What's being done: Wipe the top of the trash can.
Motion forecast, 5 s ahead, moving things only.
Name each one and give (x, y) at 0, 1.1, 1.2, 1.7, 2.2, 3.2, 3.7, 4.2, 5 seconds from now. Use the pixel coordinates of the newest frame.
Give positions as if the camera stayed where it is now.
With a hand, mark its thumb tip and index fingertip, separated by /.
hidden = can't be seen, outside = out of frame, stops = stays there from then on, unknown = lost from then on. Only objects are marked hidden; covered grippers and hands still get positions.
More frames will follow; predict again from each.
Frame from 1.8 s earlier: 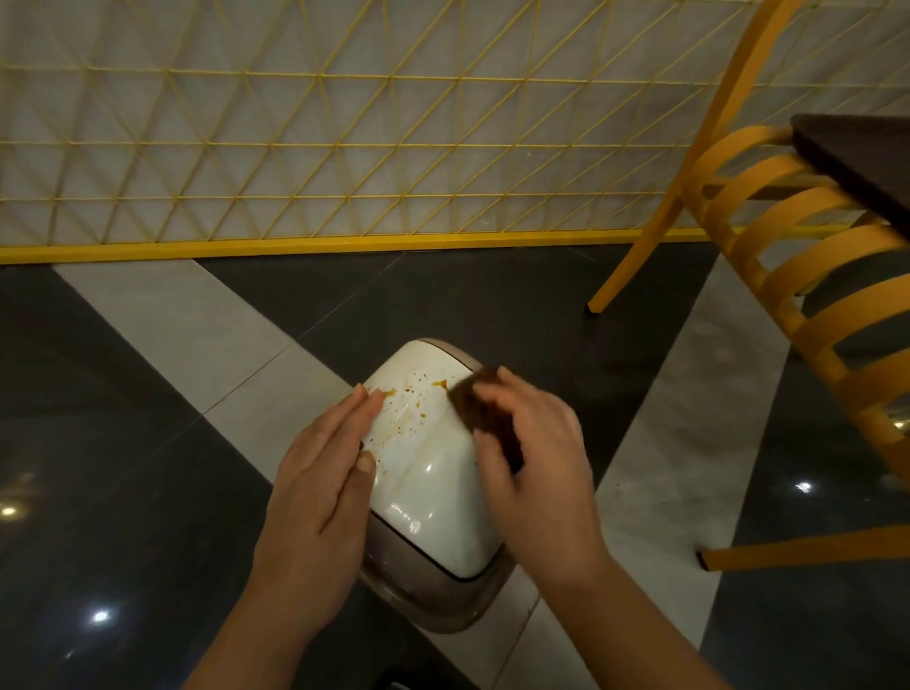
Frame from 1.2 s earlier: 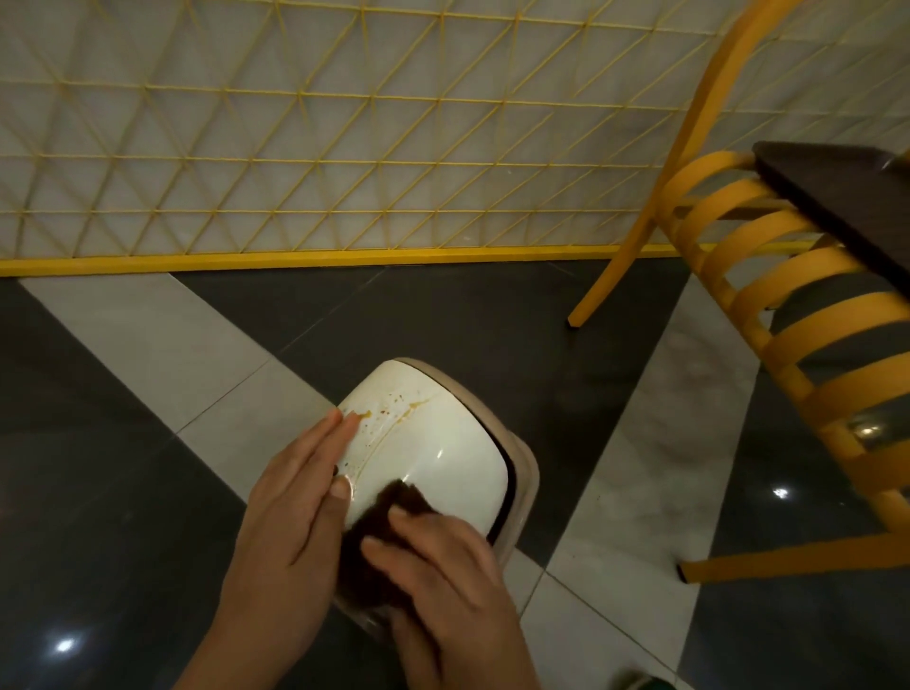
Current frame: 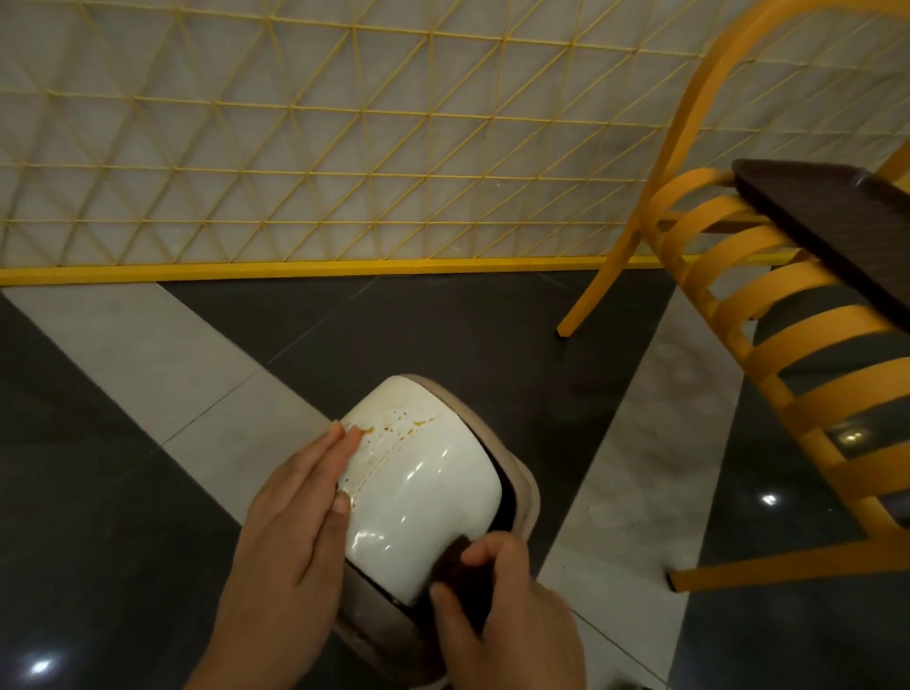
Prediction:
small beige trash can with white swing lid: (424, 515) (426, 504) (424, 512) (401, 508) (398, 515) (386, 518) (389, 520) (394, 516) (396, 512)
dark brown cleaning cloth: (461, 580) (385, 565) (426, 552) (497, 424) (534, 494) (405, 454) (385, 496) (445, 464) (360, 476)
left hand: (342, 494)/(364, 426) (345, 501)/(366, 432) (348, 502)/(368, 432) (327, 460)/(293, 384) (345, 540)/(277, 447) (385, 534)/(319, 414) (382, 533)/(323, 415) (391, 535)/(332, 414) (388, 522)/(332, 406)
right hand: (434, 564)/(476, 545) (381, 611)/(361, 579) (434, 597)/(410, 565) (484, 426)/(492, 381) (509, 500)/(532, 451) (417, 502)/(393, 449) (412, 553)/(374, 507) (464, 508)/(427, 465) (370, 524)/(347, 494)

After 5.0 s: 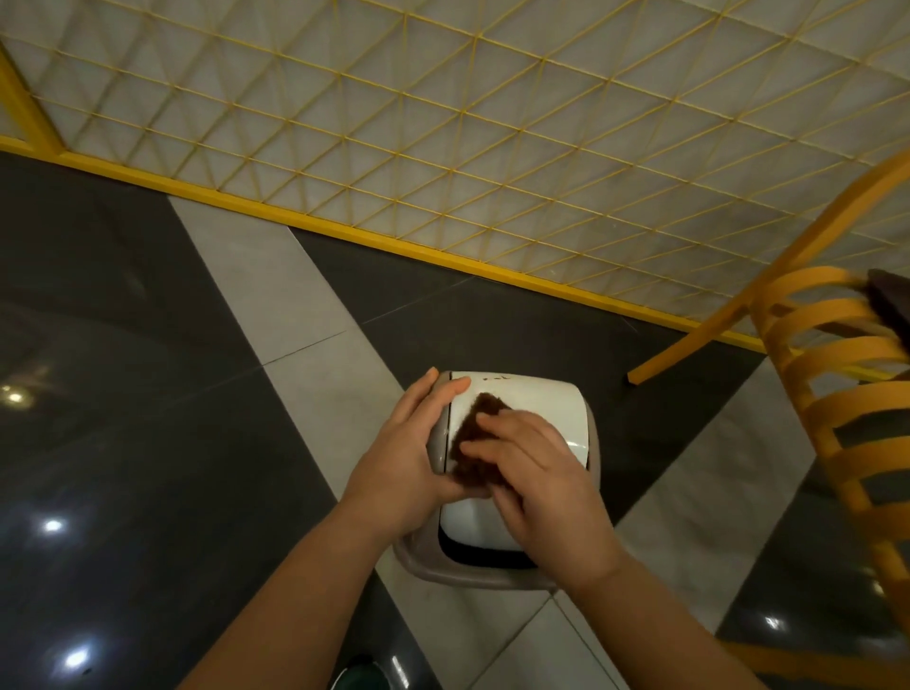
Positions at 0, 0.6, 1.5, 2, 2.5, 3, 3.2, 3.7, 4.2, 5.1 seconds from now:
small beige trash can with white swing lid: (502, 478) (503, 479) (504, 480) (498, 480) (479, 524) (478, 515) (468, 510) (468, 507) (466, 502) (494, 501)
dark brown cleaning cloth: (481, 438) (525, 428) (507, 425) (593, 404) (614, 576) (598, 546) (563, 519) (566, 511) (567, 512) (554, 618)
left hand: (492, 484)/(471, 375) (491, 490)/(470, 376) (493, 488)/(471, 378) (474, 468)/(407, 359) (513, 505)/(453, 433) (532, 536)/(470, 457) (523, 524)/(461, 446) (521, 521)/(465, 443) (523, 517)/(469, 436) (535, 511)/(501, 427)
right hand: (483, 480)/(465, 450) (525, 464)/(511, 429) (511, 456)/(493, 431) (590, 400)/(587, 384) (600, 567)/(604, 532) (586, 542)/(590, 500) (559, 529)/(556, 489) (562, 513)/(565, 476) (562, 509)/(574, 471) (538, 615)/(563, 569)

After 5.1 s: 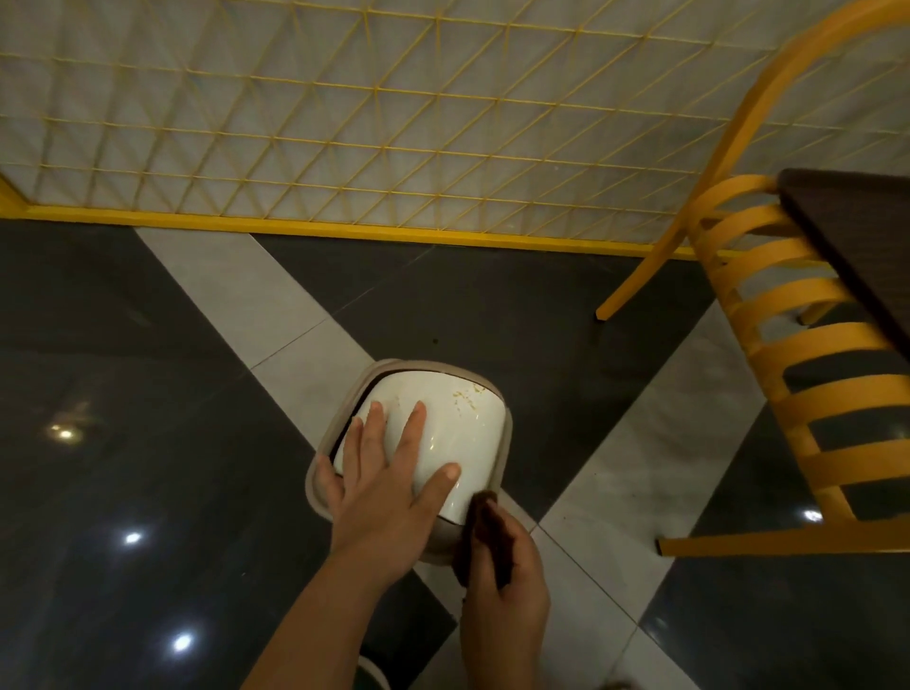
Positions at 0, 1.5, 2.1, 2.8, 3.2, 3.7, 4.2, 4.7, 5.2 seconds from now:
small beige trash can with white swing lid: (415, 455) (401, 451) (402, 453) (402, 453) (409, 445) (424, 439) (434, 444) (436, 442) (440, 439)
dark brown cleaning cloth: (482, 538) (455, 410) (468, 401) (418, 469) (420, 442) (505, 397) (456, 465) (541, 439) (466, 519)
left hand: (450, 457)/(416, 393) (471, 493)/(415, 390) (466, 492)/(337, 406) (461, 508)/(337, 429) (466, 509)/(349, 415) (448, 515)/(372, 409) (455, 522)/(384, 406) (451, 520)/(384, 408) (449, 479)/(395, 405)
right hand: (474, 538)/(483, 499) (459, 430)/(435, 400) (476, 415)/(451, 393) (427, 510)/(402, 499) (426, 480)/(404, 471) (502, 381)/(492, 364) (471, 513)/(448, 495) (533, 447)/(529, 416) (471, 513)/(486, 483)

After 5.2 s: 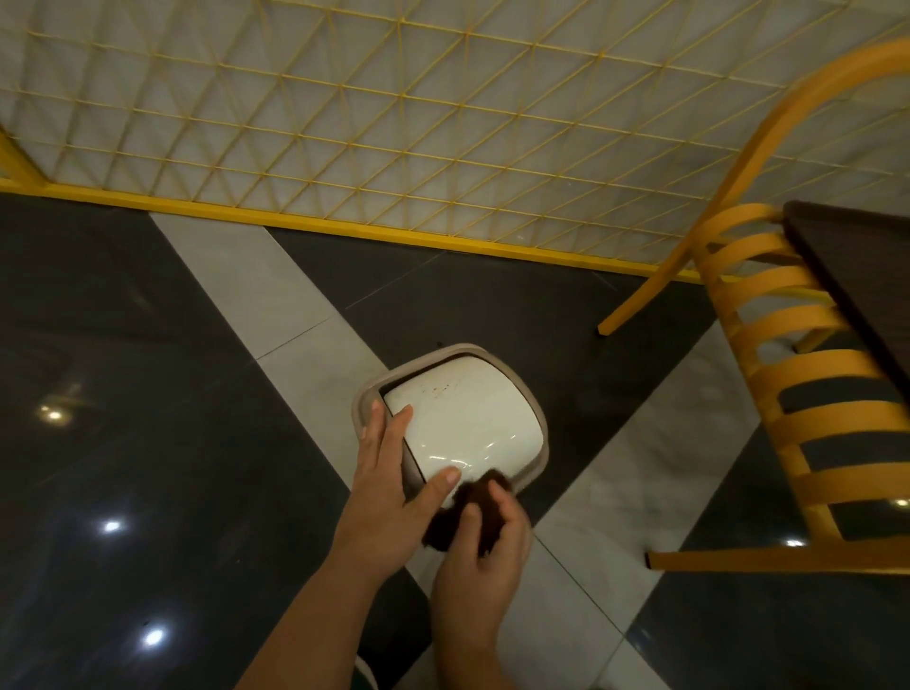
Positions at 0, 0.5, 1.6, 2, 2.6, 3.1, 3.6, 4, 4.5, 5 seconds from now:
small beige trash can with white swing lid: (452, 434) (453, 432) (440, 447) (443, 448) (456, 492) (461, 506) stops
dark brown cleaning cloth: (471, 514) (519, 482) (465, 432) (447, 438) (463, 500) (471, 499) (497, 497) (511, 492) (527, 493) (518, 469)
left hand: (459, 472)/(410, 398) (459, 475)/(410, 398) (396, 428)/(374, 384) (396, 428)/(375, 385) (397, 430)/(370, 399) (402, 435)/(385, 400) (406, 433)/(387, 398) (407, 431)/(398, 407) stops
right hand: (476, 508)/(492, 480) (526, 470)/(544, 451) (462, 460)/(441, 435) (437, 479)/(419, 459) (450, 518)/(438, 479) (455, 521)/(449, 481) (484, 502)/(487, 464) (500, 490)/(504, 458) (517, 484)/(520, 463) (517, 459)/(517, 450)

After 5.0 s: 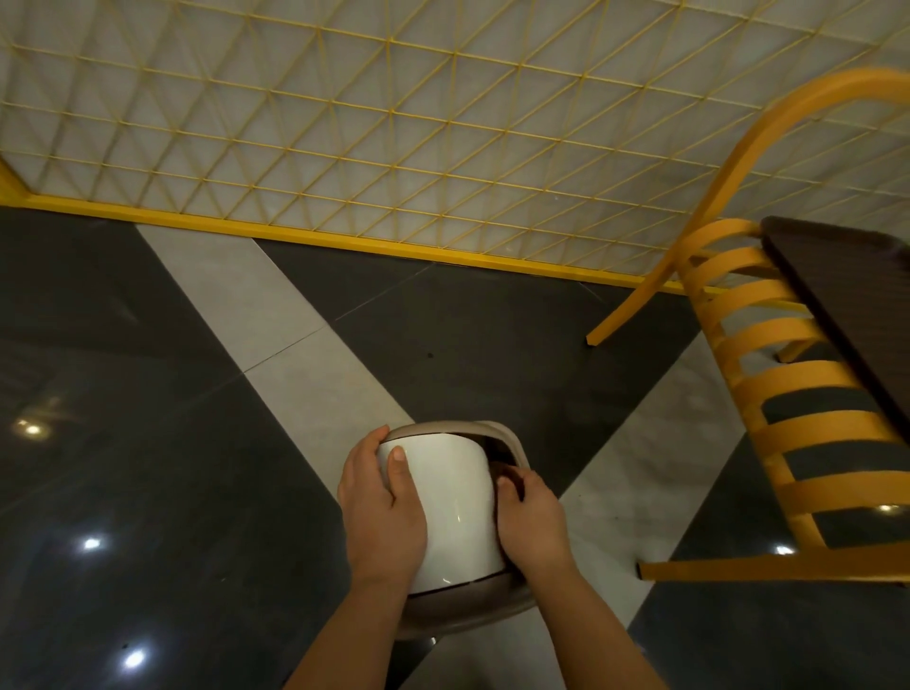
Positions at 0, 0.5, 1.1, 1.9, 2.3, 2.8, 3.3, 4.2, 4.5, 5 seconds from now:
small beige trash can with white swing lid: (449, 521) (450, 522) (453, 523) (443, 517) (443, 512) (446, 510) (450, 512) (469, 516) (476, 501) (471, 523)
dark brown cleaning cloth: (508, 482) (520, 520) (516, 513) (510, 502) (468, 439) (471, 420) (468, 413) (462, 404) (557, 428) (559, 472)
left hand: (394, 447)/(385, 422) (394, 445)/(389, 421) (409, 428)/(381, 409) (429, 544)/(352, 438) (435, 533)/(371, 428) (433, 532)/(372, 430) (434, 528)/(375, 426) (456, 491)/(402, 421) (452, 496)/(414, 417) (438, 464)/(448, 421)
right hand: (506, 472)/(506, 463) (505, 518)/(499, 497) unknown

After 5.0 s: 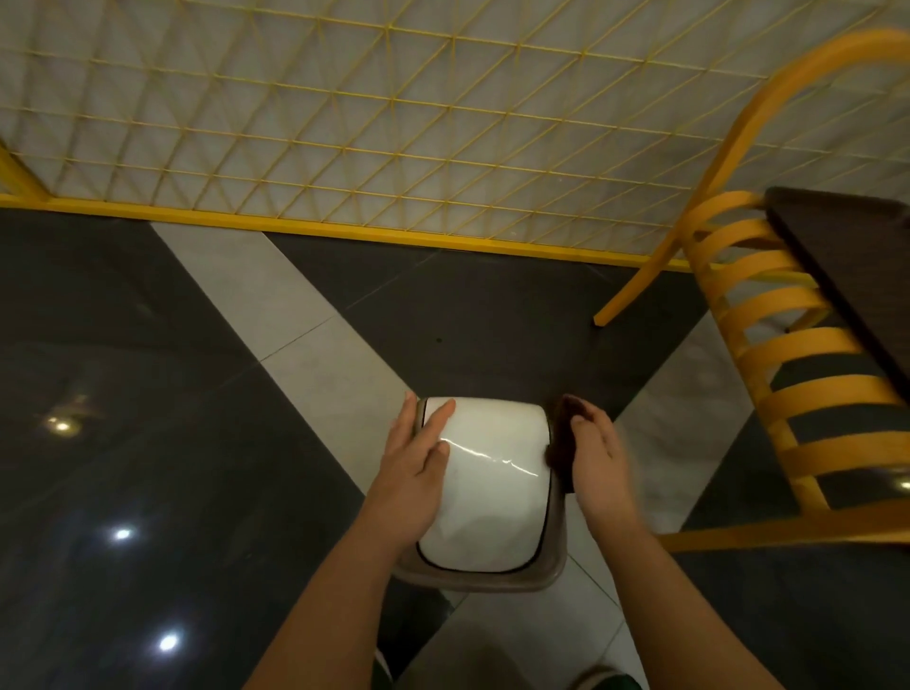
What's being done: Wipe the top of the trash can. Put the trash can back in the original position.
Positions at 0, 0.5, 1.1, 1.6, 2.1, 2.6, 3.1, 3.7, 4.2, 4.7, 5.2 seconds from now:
small beige trash can with white swing lid: (481, 489) (480, 493) (493, 493) (500, 494) (499, 491) (483, 488) (480, 462) (456, 402) (459, 388) (454, 392) (463, 397)
dark brown cleaning cloth: (564, 441) (436, 515) (551, 563) (564, 447) (625, 549) (566, 550) (590, 495) (550, 435) (548, 425) (542, 431) (583, 427)
left hand: (447, 435)/(456, 395) (448, 405)/(429, 389) (454, 404)/(429, 387) (466, 430)/(471, 401) (434, 404)/(416, 368) (441, 564)/(421, 536) (421, 524)/(412, 486) (394, 465)/(377, 429) (388, 445)/(376, 412) (386, 448)/(373, 415) (442, 412)/(433, 385)
right hand: (575, 416)/(567, 394) (426, 579)/(406, 538) (554, 580)/(538, 550) (563, 439)/(565, 406) (635, 528)/(632, 506) (564, 542)/(591, 524) (591, 483)/(606, 465) (545, 425)/(554, 405) (545, 418)/(551, 394) (538, 422)/(544, 400) (578, 424)/(580, 400)

